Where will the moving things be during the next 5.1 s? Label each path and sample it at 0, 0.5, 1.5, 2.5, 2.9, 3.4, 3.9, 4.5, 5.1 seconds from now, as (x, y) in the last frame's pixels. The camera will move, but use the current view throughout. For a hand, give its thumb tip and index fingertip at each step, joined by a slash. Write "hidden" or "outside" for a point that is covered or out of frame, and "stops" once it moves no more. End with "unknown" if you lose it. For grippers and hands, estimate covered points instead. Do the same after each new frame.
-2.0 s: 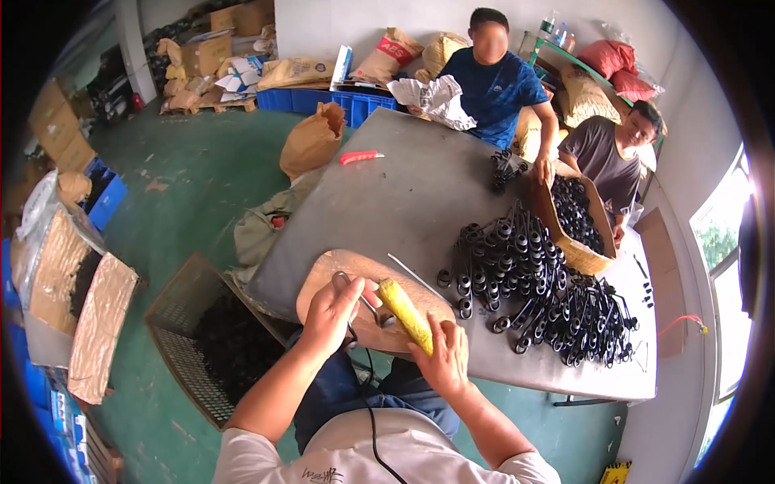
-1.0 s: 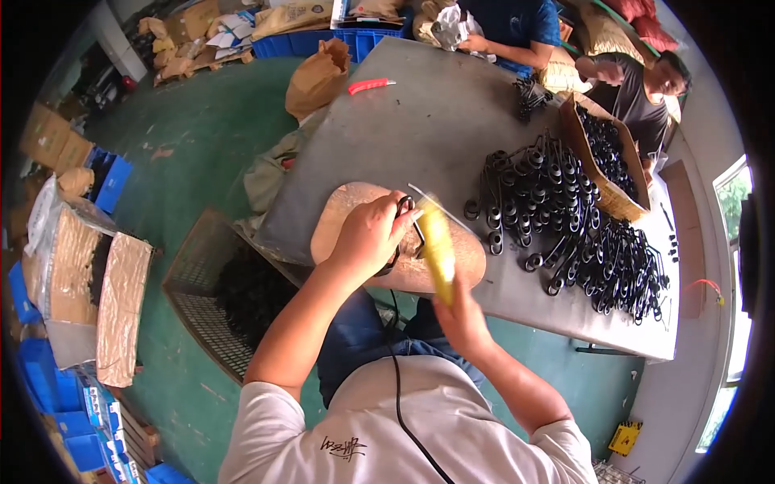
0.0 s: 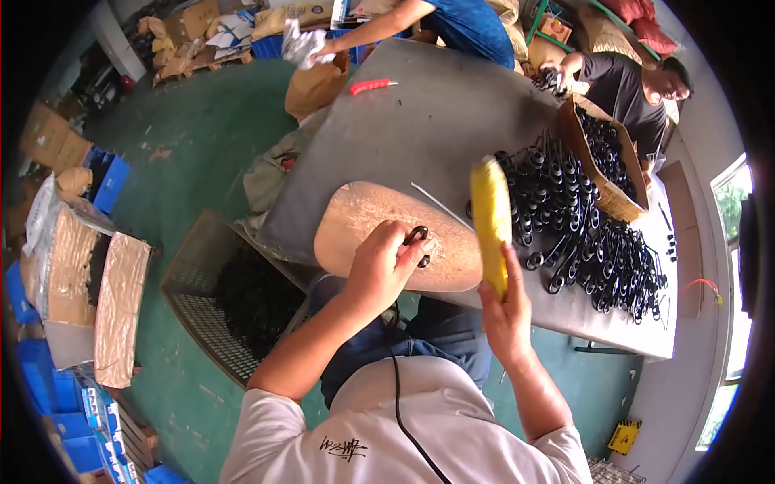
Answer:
yellow tape-wrapped striking bar: (492, 230) (443, 247) (442, 246) (458, 242) (488, 266) (564, 227) (507, 231) (462, 260) (435, 254)
black wire part with rollers: hidden hidden hidden (408, 205) (433, 208) (419, 228) (414, 230) (421, 228) (418, 223)
left hand: (430, 247)/(416, 241) (420, 247)/(407, 245) (317, 255)/(299, 241) (417, 193)/(420, 200) (442, 199)/(441, 197) (425, 213)/(408, 213) (415, 215)/(399, 217) (419, 214)/(404, 210) (415, 207)/(403, 204)
right hand: (485, 288)/(504, 248) (445, 292)/(457, 252) (547, 148)/(554, 148) (466, 268)/(477, 234) (505, 278)/(490, 282) (523, 296)/(566, 253) (502, 287)/(528, 244) (462, 295)/(473, 257) (439, 301)/(449, 260)

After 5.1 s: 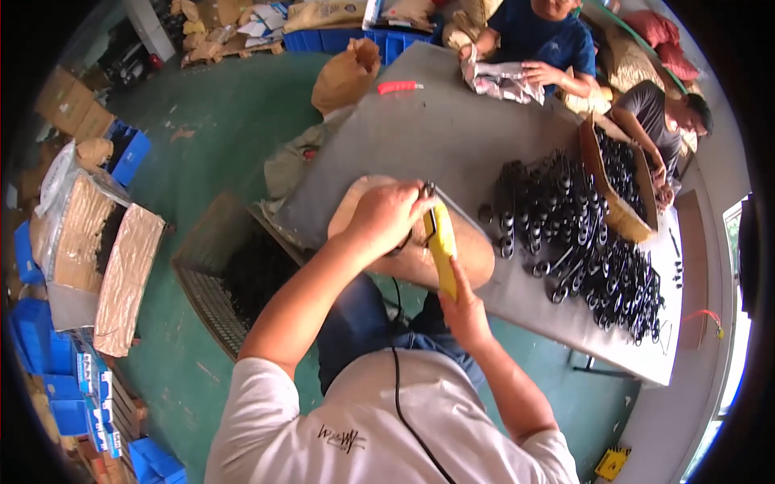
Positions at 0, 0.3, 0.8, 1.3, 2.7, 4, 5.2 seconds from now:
yellow tape-wrapped striking bar: (443, 250) (492, 257) (468, 236) (467, 234) (460, 243) (480, 247) (443, 261)
black wire part with rollers: (429, 217) (421, 221) (452, 231) (371, 213) hidden hidden hidden
black wire part with rollers: hidden hidden hidden hidden (397, 222) (425, 226) (225, 229)
left hand: (428, 201)/(417, 198) (424, 198)/(420, 197) (457, 234)/(447, 223) (367, 205)/(359, 200) (403, 197)/(413, 204) (429, 207)/(426, 204) (228, 215)/(224, 225)
right hand: (443, 297)/(456, 258) (485, 297)/(502, 264) (460, 289)/(475, 251) (471, 283)/(486, 243) (460, 275)/(485, 240) (473, 279)/(489, 241) (511, 214)/(518, 198)

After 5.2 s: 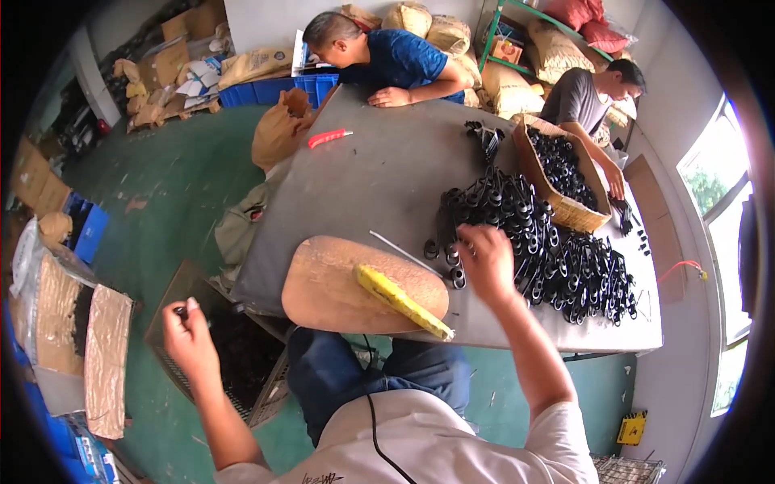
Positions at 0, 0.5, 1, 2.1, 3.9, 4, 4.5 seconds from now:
yellow tape-wrapped striking bar: (403, 301) (403, 301) (403, 301) (403, 301) (459, 270) (457, 264) (432, 279)
left hand: (190, 300)/(187, 309) (257, 331)/(244, 319) (302, 331)/(289, 316) (331, 329)/(323, 312) (377, 250)/(365, 246) (377, 250)/(364, 246) (367, 254)/(366, 250)
right hand: (459, 248)/(463, 230) (503, 184)/(519, 182) (505, 185)/(511, 183) (488, 187)/(506, 169) (454, 345)/(475, 299) (449, 339)/(473, 293) (440, 325)/(449, 289)

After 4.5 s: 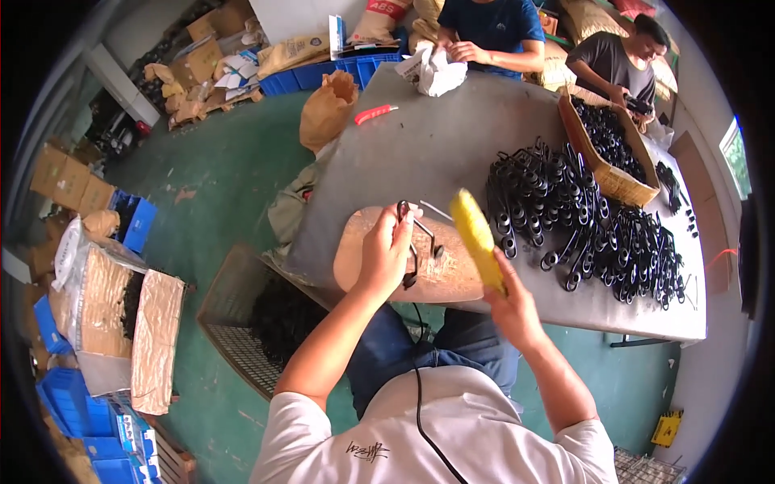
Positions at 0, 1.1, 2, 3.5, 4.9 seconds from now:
yellow tape-wrapped striking bar: (480, 244) (448, 268) (448, 268) (444, 262) (447, 256)
black wire part with rollers: hidden hidden (410, 261) (421, 237) (229, 289)
left hand: (414, 219)/(412, 216) (240, 263)/(238, 269) (378, 231)/(394, 222) (419, 219)/(413, 217) (238, 282)/(235, 291)
right hand: (488, 292)/(497, 255) (496, 244)/(498, 224) (443, 276)/(443, 236) (457, 298)/(460, 257) (537, 190)/(541, 178)

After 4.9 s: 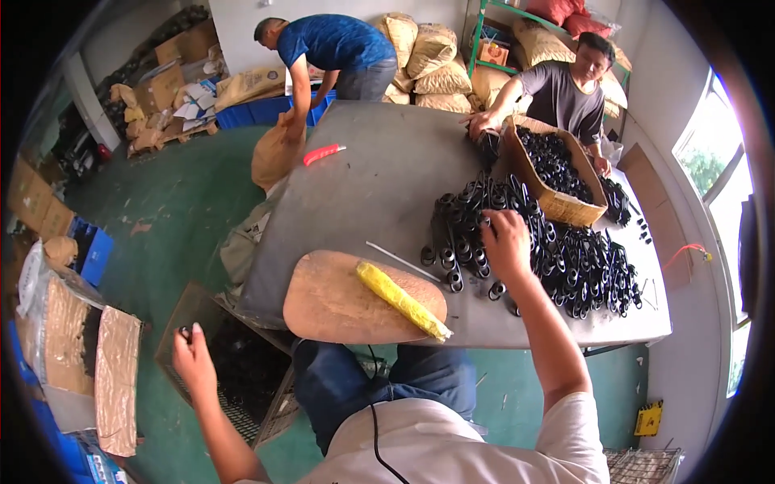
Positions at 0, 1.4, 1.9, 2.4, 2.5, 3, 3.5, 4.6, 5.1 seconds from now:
yellow tape-wrapped striking bar: (402, 299) (402, 299) (402, 299) (415, 312) (426, 320) (410, 278) (458, 270) (407, 308) (411, 308)
black wire part with rollers: hidden (487, 164) (353, 306) (345, 290) (360, 284) (364, 282) (379, 287) (192, 330) hidden
left hand: (195, 326)/(192, 335) (350, 317)/(340, 297) (349, 278)/(360, 274) (345, 258)/(355, 261) (365, 253)/(370, 257) (370, 260)/(357, 257) (381, 279)/(373, 279) (198, 324)/(185, 320) (355, 281)/(364, 272)
right hand: (481, 228)/(484, 216) (491, 186)/(490, 179) (387, 319)/(383, 293) (422, 319)/(413, 319) (432, 325)/(420, 322) (410, 329)/(428, 282) (455, 319)/(470, 272) (466, 245)/(496, 221) (392, 338)/(397, 293)

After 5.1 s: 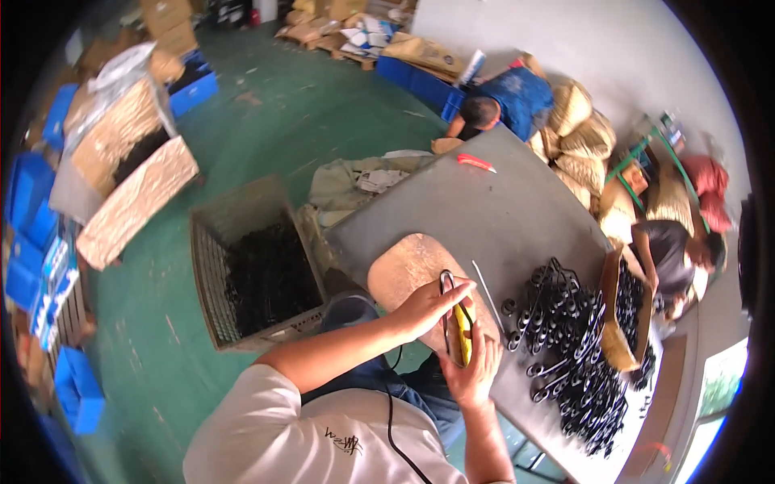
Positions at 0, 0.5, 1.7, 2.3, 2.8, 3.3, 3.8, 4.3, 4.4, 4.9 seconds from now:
yellow tape-wrapped striking bar: (464, 336) (469, 350) (540, 344) (489, 327) (486, 328) (499, 333) (499, 333) (499, 333) (499, 333) (468, 319)
black wire part with rollers: (453, 307) (463, 269) (473, 309) (472, 315) (294, 228) hidden hidden hidden hidden hidden
black wire part with rollers: hidden hidden hidden hidden hidden hidden (601, 325) (510, 311) (457, 316) (425, 288)
left hand: (463, 289)/(466, 285) (478, 251)/(474, 260) (480, 293)/(473, 290) (476, 320)/(469, 309) (304, 229)/(295, 229) (307, 250)/(299, 230) (355, 279)/(357, 256) (453, 319)/(460, 288) (458, 305)/(464, 292) (435, 246)/(439, 255)
right hand: (447, 352)/(482, 321) (467, 363)/(476, 346) (511, 368)/(545, 341) (461, 359)/(484, 327) (484, 352)/(491, 338) (579, 326)/(598, 329) (591, 334)/(608, 336) (493, 348)/(525, 332) (448, 352)/(484, 332) (445, 340)/(466, 321)

